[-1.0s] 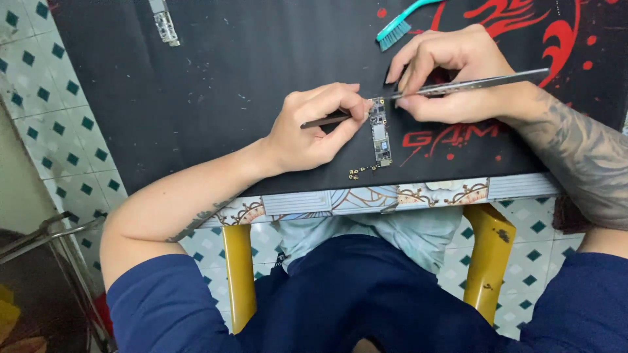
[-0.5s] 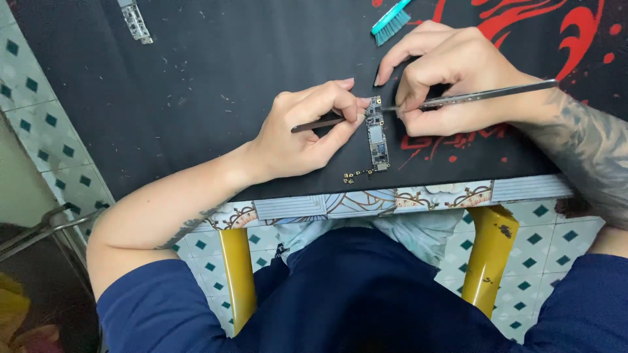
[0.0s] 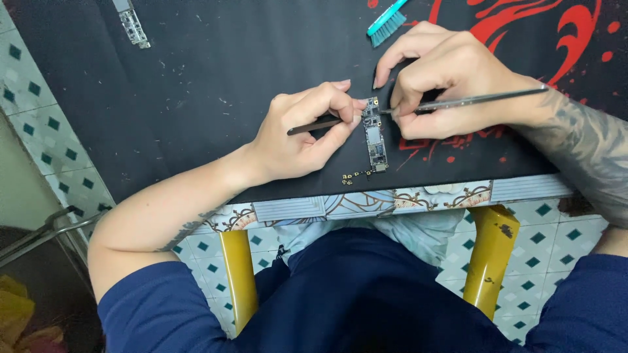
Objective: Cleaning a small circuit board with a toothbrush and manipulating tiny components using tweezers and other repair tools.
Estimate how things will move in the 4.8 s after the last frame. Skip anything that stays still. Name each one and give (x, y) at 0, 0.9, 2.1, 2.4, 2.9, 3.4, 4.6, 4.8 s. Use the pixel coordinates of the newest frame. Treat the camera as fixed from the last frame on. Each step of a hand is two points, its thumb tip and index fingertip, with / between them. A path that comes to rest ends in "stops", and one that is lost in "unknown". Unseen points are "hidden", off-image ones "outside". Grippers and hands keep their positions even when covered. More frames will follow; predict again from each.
small narrow circuit board: (375, 136) (368, 140) (395, 123) (396, 123) (391, 126) (391, 127) (396, 125) (396, 126)
perforated metal tweezers: (465, 101) (401, 137) (475, 100) (474, 101) (470, 106) (470, 104) (475, 104) (476, 101)
thin black repair tool: (322, 125) (288, 106) (329, 141) stops
left hand: (354, 117)/(345, 124) (324, 92)/(308, 95) (363, 133)/(363, 136) stops
right hand: (394, 117)/(416, 118) (350, 149)/(378, 114) (405, 122)/(426, 123) stops

